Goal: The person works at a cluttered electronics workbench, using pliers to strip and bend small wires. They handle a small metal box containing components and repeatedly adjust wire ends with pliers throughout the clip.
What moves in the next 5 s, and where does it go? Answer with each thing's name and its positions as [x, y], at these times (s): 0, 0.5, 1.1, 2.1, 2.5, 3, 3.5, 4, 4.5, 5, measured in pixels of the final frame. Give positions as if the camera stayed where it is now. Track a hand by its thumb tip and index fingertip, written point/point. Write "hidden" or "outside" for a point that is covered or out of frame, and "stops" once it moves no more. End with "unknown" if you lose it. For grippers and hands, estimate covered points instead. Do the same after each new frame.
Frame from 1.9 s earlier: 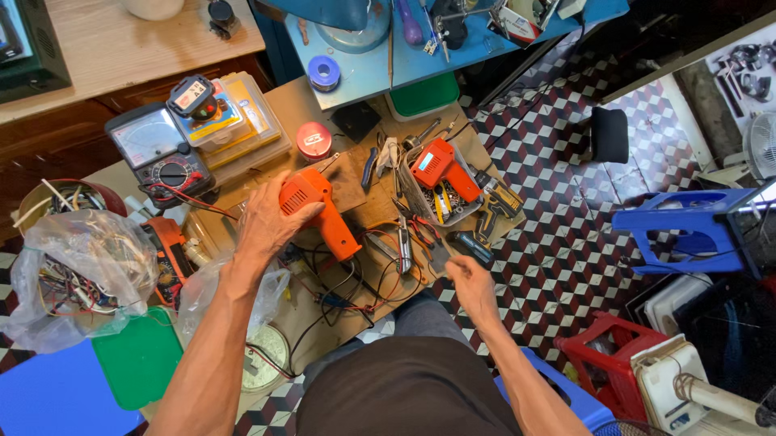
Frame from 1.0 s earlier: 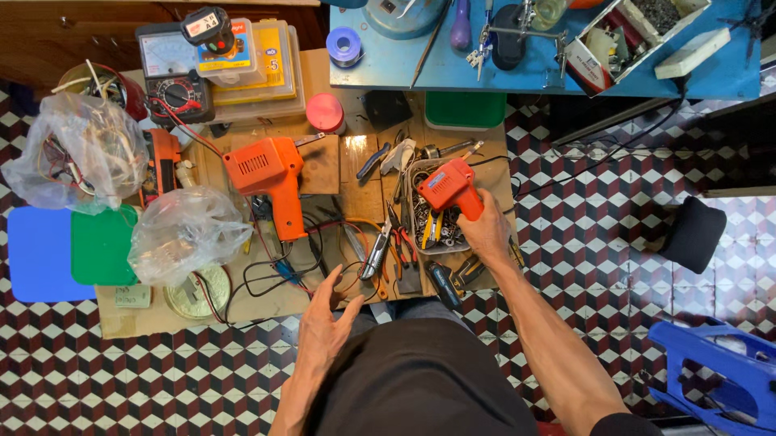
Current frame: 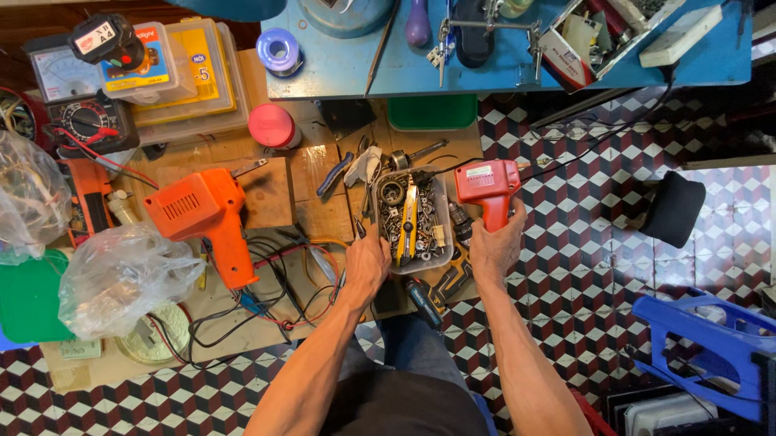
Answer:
small red soldering gun: [489, 184] [456, 158] [452, 159] [459, 158] stops
white divided box of components: [606, 36] [606, 36] [606, 36] [606, 36] [606, 36] [606, 36] [683, 21] [456, 228] [402, 235] [403, 237]
silver and black utility knife: [359, 233] [340, 288] hidden [369, 241] [375, 270] [367, 298] [367, 271] [354, 271] hidden hidden
left hand: [384, 237]/[380, 236] [375, 247]/[371, 231] [383, 253]/[377, 246] [368, 260]/[367, 240] [380, 289]/[378, 290] [375, 268]/[374, 274] [368, 291]/[365, 282] [375, 302]/[367, 290] [393, 267]/[378, 242] [393, 266]/[378, 240]
right hand: [478, 219]/[515, 197] [458, 194]/[485, 165] [450, 192]/[481, 162] [430, 229]/[445, 223] [436, 235]/[441, 242] [642, 66]/[633, 86] [656, 63]/[650, 84] [482, 242]/[486, 245] [430, 246]/[440, 237] [452, 251]/[453, 260]

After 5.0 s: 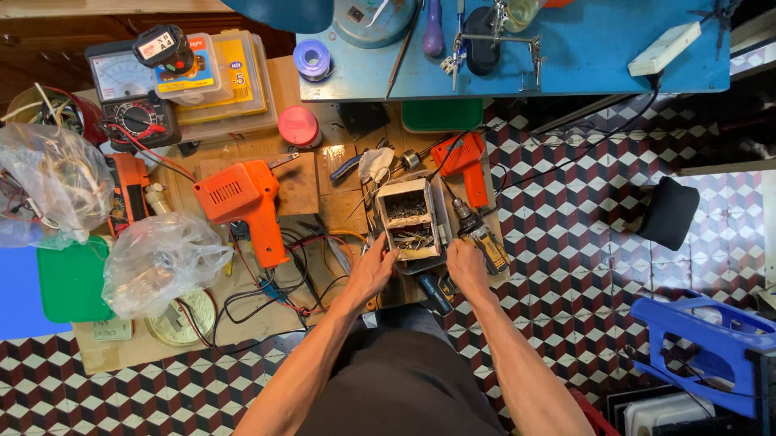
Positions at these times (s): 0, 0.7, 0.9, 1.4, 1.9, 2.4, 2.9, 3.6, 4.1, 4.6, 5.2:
white divided box of components: [407, 220] [408, 219] [406, 217] [403, 216] [398, 214] [393, 211] [401, 213] [406, 212] [402, 221] [395, 213] [395, 213]
small bent copper wire: hidden hidden hidden hidden hidden hidden hidden hidden [409, 255] [410, 261] [389, 253]
left hand: [397, 251]/[383, 229] [390, 240]/[384, 226] [391, 242]/[384, 232] [386, 243]/[380, 223] [382, 241]/[372, 225] [381, 239]/[371, 229] [388, 240]/[380, 240] [396, 242]/[386, 241] [385, 244]/[379, 236] [402, 254]/[410, 250] [386, 253]/[394, 245]
right hand: [452, 242]/[452, 251] [450, 245]/[453, 238] [439, 238]/[444, 234] [430, 225]/[438, 216] [417, 244]/[407, 236] [405, 234]/[409, 238] [406, 231]/[411, 241] [419, 237]/[422, 236] [420, 248]/[416, 253] [414, 262]/[409, 265] [414, 228]/[423, 231]

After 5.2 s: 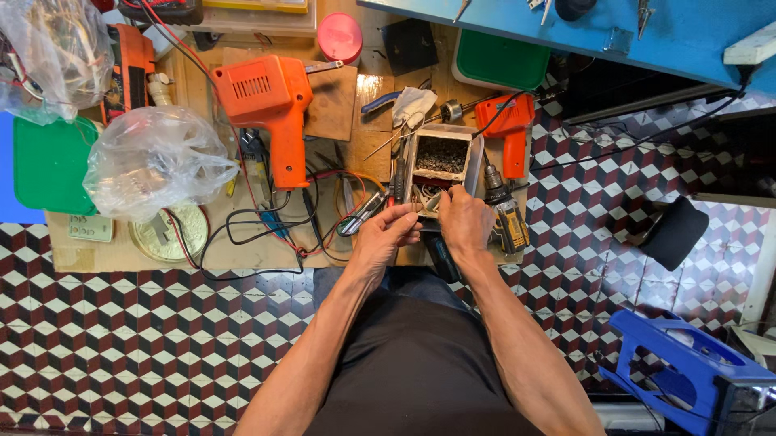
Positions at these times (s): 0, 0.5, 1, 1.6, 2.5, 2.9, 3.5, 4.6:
small bent copper wire: [416, 211] [431, 203] [427, 198] [416, 202] [397, 213] [396, 211] [393, 214] [264, 236]
left hand: [415, 210]/[421, 204] [419, 207]/[424, 200] [417, 210]/[416, 188] [406, 196]/[410, 185] [397, 216]/[395, 222] [381, 199]/[401, 197] [378, 202]/[391, 190] [247, 232]/[261, 236]
right hand: [442, 191]/[450, 196] [451, 199]/[450, 194] [448, 204]/[442, 195] [432, 206]/[422, 204] [406, 222]/[410, 217] [407, 221]/[407, 215] [412, 211]/[400, 209] [358, 234]/[360, 228]

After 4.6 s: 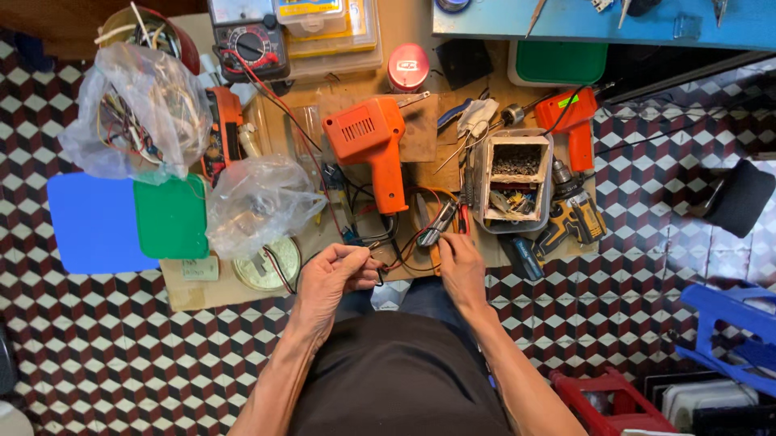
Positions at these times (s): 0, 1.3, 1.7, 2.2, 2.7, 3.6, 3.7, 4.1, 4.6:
red and black long-nose pliers: [464, 216] [572, 268] [476, 210] [464, 178] [460, 170] [482, 158] [481, 158] [487, 159] [496, 176]
small bent copper wire: [373, 248] [382, 169] [409, 152] [415, 141] [413, 129] [442, 110] [441, 110] [453, 116] [465, 123]
left hand: [361, 246]/[369, 249] [360, 179]/[380, 175] [393, 168]/[403, 157] [401, 157]/[409, 149] [398, 142]/[406, 139] [427, 124]/[435, 122] [429, 123]/[437, 122] [437, 125]/[444, 120] [451, 134]/[476, 121]
right hand: [442, 239]/[442, 233] [583, 302]/[588, 273] [460, 231]/[446, 234] [481, 209]/[478, 161] [475, 195]/[478, 151] [485, 181]/[492, 142] [481, 185]/[486, 144] [481, 182]/[490, 148] [484, 200]/[488, 205]

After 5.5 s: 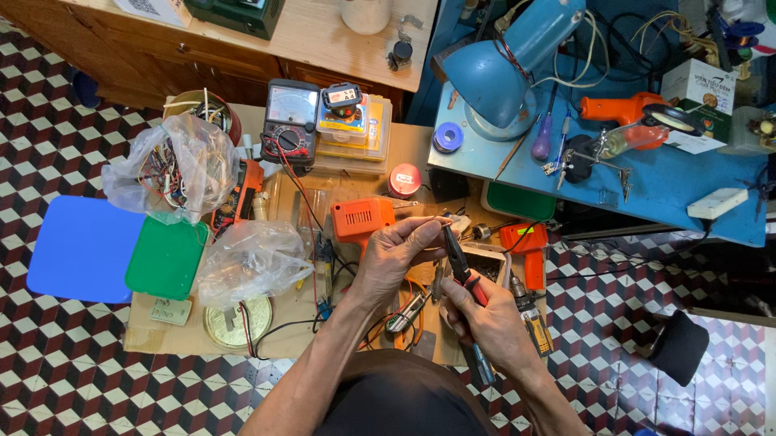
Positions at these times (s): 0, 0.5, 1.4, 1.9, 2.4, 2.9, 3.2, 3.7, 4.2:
red and black long-nose pliers: [460, 263] [462, 260] [442, 254] [443, 253] [445, 271] [434, 285] [431, 289] [457, 286] [454, 261]
small bent copper wire: [443, 220] [426, 213] [422, 212] [422, 213] [430, 228] [429, 245] [425, 251] [443, 262] [438, 244]
left hand: [429, 227]/[446, 224] [413, 214]/[425, 218] [405, 216]/[414, 213] [410, 218]/[423, 214] [411, 230]/[435, 226] [411, 242]/[446, 246] [406, 244]/[439, 251] [425, 266]/[428, 258] [426, 255]/[425, 246]
right hand: [449, 284]/[447, 303] [458, 277]/[443, 293] [439, 272]/[441, 299] [443, 269]/[441, 296] [426, 295]/[437, 317] [416, 300]/[410, 305] [408, 310]/[414, 330] [435, 299]/[431, 300] [436, 278]/[436, 267]

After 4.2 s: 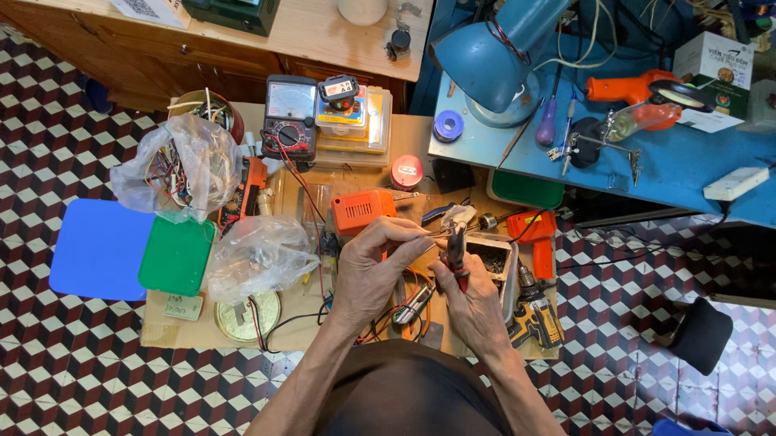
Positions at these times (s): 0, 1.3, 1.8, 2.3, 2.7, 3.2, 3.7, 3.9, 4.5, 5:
red and black long-nose pliers: [456, 252] [458, 252] [472, 253] [464, 250] [481, 265] [479, 272] [450, 266] [448, 267] stops
small bent copper wire: [438, 235] [435, 234] [452, 238] [446, 245] [456, 255] [452, 267] [433, 249] stops
left hand: [425, 247]/[423, 238] [421, 245]/[416, 230] [408, 243]/[430, 255] [420, 249]/[445, 254] [430, 253]/[439, 276] [417, 282]/[433, 294] [418, 269]/[422, 263] [423, 265]/[423, 251] [425, 267]/[428, 249] [425, 266]/[428, 255]
right hand: [438, 270]/[438, 259] [445, 267]/[447, 263] [462, 262]/[471, 247] [458, 273]/[473, 249] [469, 262]/[481, 250] [461, 265]/[474, 253] [440, 289]/[435, 304] [439, 291]/[435, 309] [436, 281]/[438, 295] [435, 282]/[434, 297]

